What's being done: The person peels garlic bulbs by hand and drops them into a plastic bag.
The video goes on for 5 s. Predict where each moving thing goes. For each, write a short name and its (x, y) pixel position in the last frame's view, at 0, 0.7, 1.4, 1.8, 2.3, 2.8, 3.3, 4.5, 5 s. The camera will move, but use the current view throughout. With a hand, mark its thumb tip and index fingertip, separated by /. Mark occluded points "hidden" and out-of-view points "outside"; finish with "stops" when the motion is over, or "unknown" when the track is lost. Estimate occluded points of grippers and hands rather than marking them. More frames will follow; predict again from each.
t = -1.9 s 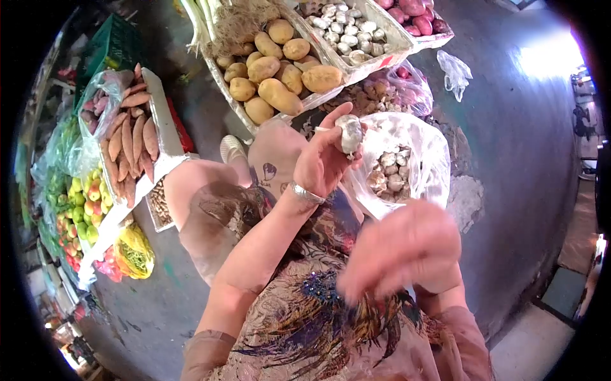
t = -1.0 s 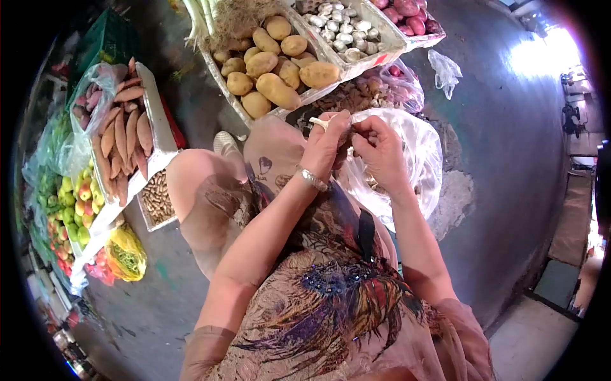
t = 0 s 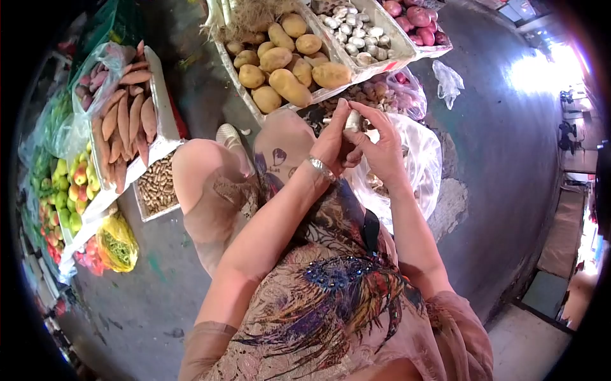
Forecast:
white garlic bulb: (353, 121) (365, 123) (367, 127) (369, 127) (374, 133) (373, 134) (366, 126) hidden hidden
left hand: (340, 100)/(361, 127) (381, 134)/(366, 111) (383, 144)/(371, 113) (375, 144)/(367, 106) (377, 153)/(371, 110) (368, 151)/(367, 114) (371, 142)/(369, 111) (365, 125)/(367, 122) (373, 129)/(375, 127)
right hand: (349, 131)/(352, 108) (381, 113)/(374, 106) (398, 109)/(389, 113) (371, 123)/(369, 117) (379, 118)/(376, 123) (379, 118)/(380, 130) (382, 126)/(383, 107) (382, 135)/(377, 135) (420, 180)/(427, 174)

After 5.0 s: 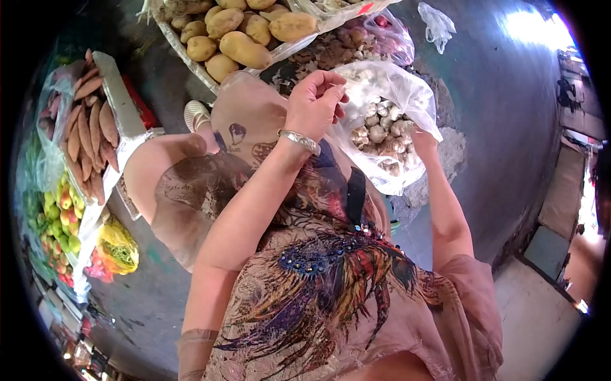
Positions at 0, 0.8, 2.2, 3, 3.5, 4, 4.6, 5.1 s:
small white garlic bulb: hidden (367, 102) (354, 99) (353, 97) (357, 99) (353, 95) hidden hidden
left hand: (342, 87)/(345, 83) (360, 111)/(358, 77) (365, 116)/(360, 83) (359, 111)/(348, 65) (364, 118)/(362, 82) (353, 108)/(344, 78) (356, 103)/(353, 84) (355, 103)/(356, 86)
right hand: (412, 134)/(419, 127) (379, 94)/(362, 92) (365, 91)/(362, 87) (364, 91)/(357, 87) (372, 87)/(367, 92) (363, 81)/(346, 84) (374, 129)/(371, 125) (386, 123)/(386, 124)

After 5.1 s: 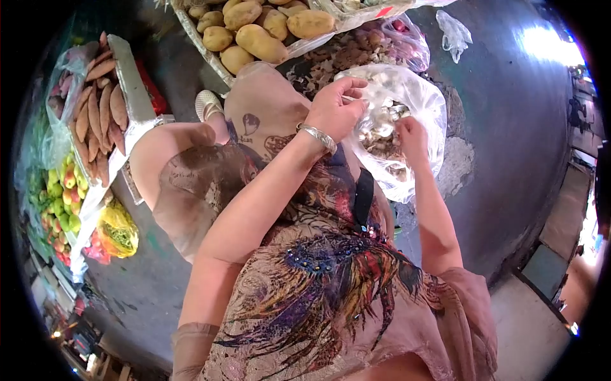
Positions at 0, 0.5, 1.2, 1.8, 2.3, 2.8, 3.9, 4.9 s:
round white garlic bulb: hidden (378, 103) (375, 101) (372, 93) (379, 89) (372, 97) (359, 93) (376, 102)
left hand: (367, 104)/(369, 87) (380, 120)/(380, 79) (381, 121)/(384, 80) (357, 81)/(365, 73) (371, 93)/(369, 64) (382, 124)/(382, 75) (379, 114)/(368, 75) (367, 124)/(377, 72)
right hand: (397, 128)/(397, 128) (388, 100)/(384, 87) (386, 91)/(380, 92) (387, 92)/(377, 72) (399, 86)/(389, 70) (398, 78)/(388, 77) (382, 79)/(372, 80) (374, 102)/(366, 85)

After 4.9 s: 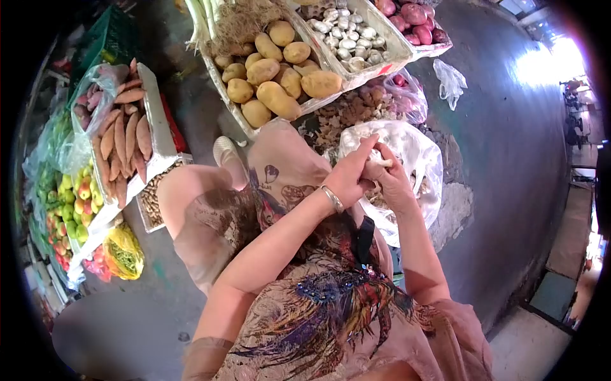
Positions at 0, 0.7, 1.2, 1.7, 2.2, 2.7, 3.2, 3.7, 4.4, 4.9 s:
round white garlic bulb: (375, 158) (368, 137) hidden hidden hidden hidden hidden hidden hidden hidden
large garlic bulb with stem: hidden hidden hidden hidden hidden hidden (377, 157) (378, 158) (379, 164) (379, 172)
left hand: (368, 177)/(375, 133) (359, 152)/(364, 136) (356, 148)/(345, 123) (363, 149)/(358, 131) (367, 155)/(367, 139) (371, 157)/(374, 145) (381, 171)/(382, 146) (379, 172)/(382, 141) (376, 172)/(378, 147) (374, 180)/(381, 142)
right hand: (373, 158)/(367, 144) (378, 126)/(369, 129) (371, 160)/(367, 155) (424, 192)/(430, 185) (408, 211)/(420, 200) (400, 195)/(404, 184) (392, 151)/(385, 147) (388, 157)/(383, 142) (391, 142)/(387, 146) (389, 146)/(387, 152)

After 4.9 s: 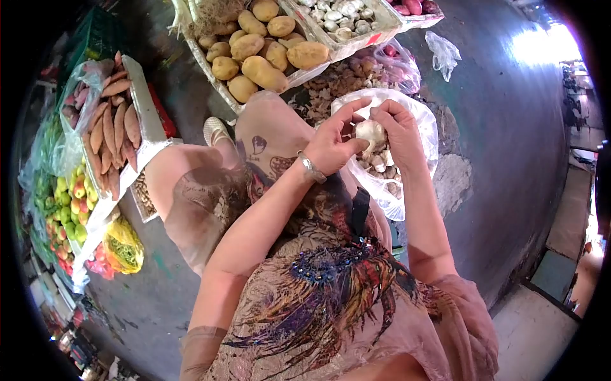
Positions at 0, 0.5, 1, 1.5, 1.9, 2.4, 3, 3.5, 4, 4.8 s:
large garlic bulb with stem: (369, 135) (363, 123) (365, 117) (365, 118) (360, 108) (358, 105) (358, 110) (359, 112) (355, 115) (360, 115)
left hand: (364, 143)/(370, 105) (364, 119)/(365, 101) (351, 109)/(364, 102) (353, 102)/(366, 100) (361, 116)/(360, 94) (355, 114)/(357, 92) (360, 118)/(358, 93) (358, 118)/(359, 96) (361, 120)/(360, 100) (358, 121)/(362, 100)
right hand: (379, 108)/(377, 115) (376, 107)/(367, 112) (381, 102)/(367, 104) (382, 107)/(365, 102) (379, 106)/(376, 97) (381, 112)/(383, 103) (375, 113)/(378, 113) (386, 106)/(379, 107) (373, 122)/(372, 110) (389, 111)/(387, 108)

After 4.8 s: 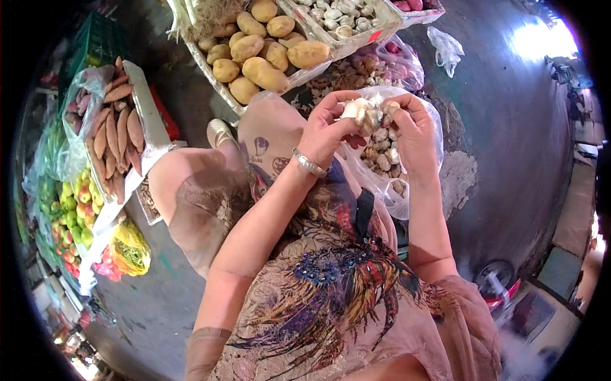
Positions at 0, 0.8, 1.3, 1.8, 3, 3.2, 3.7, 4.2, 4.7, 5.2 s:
large garlic bulb with stem: (361, 114) (356, 109) (359, 108) (366, 115) (366, 116) (363, 119) (363, 117) (365, 125) (366, 124) (369, 133)
left hand: (359, 121)/(362, 100) (356, 119)/(351, 89) (356, 116)/(351, 90) (362, 125)/(361, 96) (362, 124)/(363, 96) (367, 126)/(366, 96) (369, 127)/(367, 100) (367, 135)/(370, 105) (369, 134)/(371, 107) (371, 146)/(378, 114)
right hand: (391, 110)/(389, 106) (382, 112)/(386, 113) (385, 104)/(384, 95) (387, 107)/(383, 103) (390, 103)/(387, 98) (378, 110)/(376, 107) (383, 118)/(381, 104) (383, 116)/(383, 113) (380, 125)/(376, 111) (379, 126)/(379, 124)

